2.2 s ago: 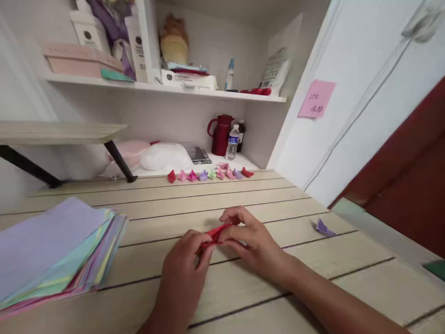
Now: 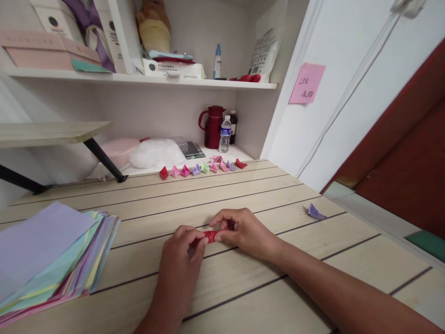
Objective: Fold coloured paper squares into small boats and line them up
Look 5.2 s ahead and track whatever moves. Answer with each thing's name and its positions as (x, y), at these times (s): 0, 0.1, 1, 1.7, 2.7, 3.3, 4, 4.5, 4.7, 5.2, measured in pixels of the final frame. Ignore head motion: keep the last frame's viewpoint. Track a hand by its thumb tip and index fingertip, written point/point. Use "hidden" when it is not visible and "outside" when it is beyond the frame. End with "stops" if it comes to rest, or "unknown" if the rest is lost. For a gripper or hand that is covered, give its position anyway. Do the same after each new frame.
red paper boat: (210, 237) (209, 238) outside (217, 329) (222, 325) (217, 325) (216, 324) (220, 327) (216, 323) (222, 326)
left hand: (204, 238)/(209, 242) (204, 238)/(210, 246) outside outside/(211, 327) outside/(215, 332) outside/(213, 331) (196, 331)/(203, 331) outside/(214, 325) (204, 333)/(210, 323) (201, 333)/outside
right hand: (214, 238)/(210, 230) (214, 241)/(208, 227) (232, 332)/outside outside (234, 331)/(235, 328) (221, 328)/outside (224, 327)/(222, 327) outside (223, 327)/outside outside/(222, 330)

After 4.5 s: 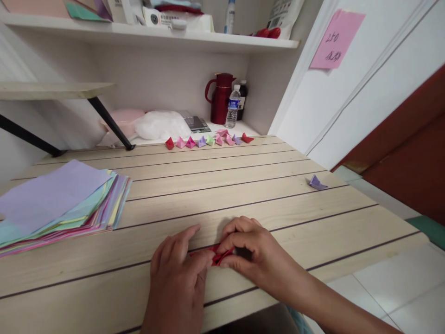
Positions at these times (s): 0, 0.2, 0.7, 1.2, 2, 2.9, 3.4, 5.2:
red paper boat: (218, 256) (214, 253) (220, 256) (218, 257) (213, 262) (219, 256) (215, 254) (235, 247)
left hand: (197, 262)/(213, 256) (205, 259)/(210, 254) (202, 259)/(209, 261) (203, 261)/(212, 261) (195, 272)/(201, 258) (196, 280)/(221, 252) (199, 293)/(224, 256) unknown
right hand: (217, 260)/(219, 261) (220, 256)/(227, 262) (220, 263)/(220, 256) (220, 257)/(220, 266) (224, 252)/(226, 264) (222, 243)/(222, 246) (223, 243)/(224, 250) (239, 258)/(247, 244)

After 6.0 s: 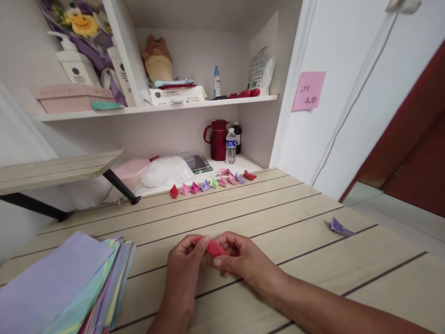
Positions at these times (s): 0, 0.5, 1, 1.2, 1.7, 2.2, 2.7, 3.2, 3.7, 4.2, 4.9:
red paper boat: (214, 250) (221, 262) (218, 243) (225, 241) (217, 259) (216, 247) (217, 240) (220, 244) (221, 249) (224, 251) (218, 248)
right hand: (210, 263)/(217, 253) (210, 245)/(220, 262) (217, 235)/(227, 259) (223, 236)/(238, 255) (225, 235)/(218, 238) (220, 255)/(218, 240) (224, 234)/(223, 236) (230, 237)/(224, 232) (233, 244)/(224, 242) (231, 257)/(221, 250) (225, 246)/(222, 250)

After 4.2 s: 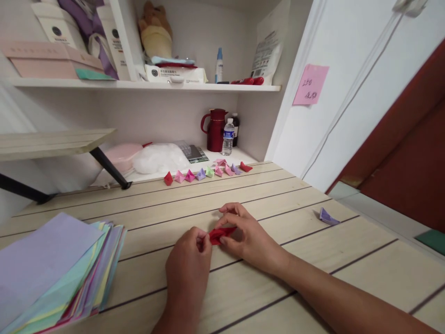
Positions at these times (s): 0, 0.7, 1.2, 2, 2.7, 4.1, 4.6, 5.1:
left hand: (202, 240)/(205, 244) (203, 232)/(204, 247) (198, 230)/(208, 222) (210, 245)/(219, 236) (207, 239)/(215, 230) (212, 242)/(222, 238) stops
right hand: (226, 241)/(217, 234) (220, 231)/(217, 235) (222, 233)/(219, 237) (225, 236)/(220, 238) (225, 235)/(218, 237) (235, 218)/(228, 217) (233, 232)/(221, 233) (233, 236)/(227, 241)

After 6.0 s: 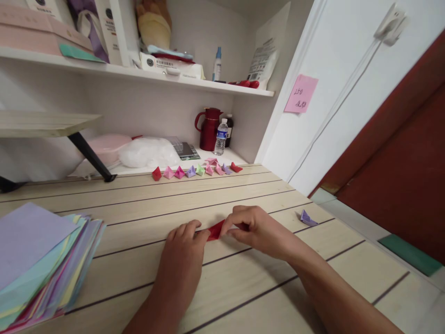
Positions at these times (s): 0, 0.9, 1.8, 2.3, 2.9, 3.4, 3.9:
left hand: (196, 240)/(209, 234) (191, 241)/(206, 234) (190, 244)/(194, 221) (186, 239)/(191, 218) (183, 232)/(186, 215) (182, 230)/(187, 217) (182, 230)/(188, 220)
right hand: (232, 232)/(219, 236) (228, 228)/(219, 231) (227, 228)/(213, 211) (228, 233)/(218, 223) (229, 243)/(218, 218) (227, 235)/(222, 222) (225, 234)/(220, 231)

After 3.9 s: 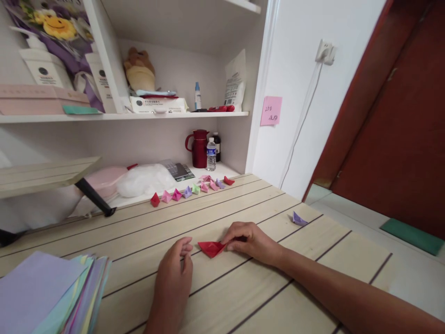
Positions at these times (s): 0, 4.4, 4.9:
red paper boat: (211, 249) hidden (235, 178)

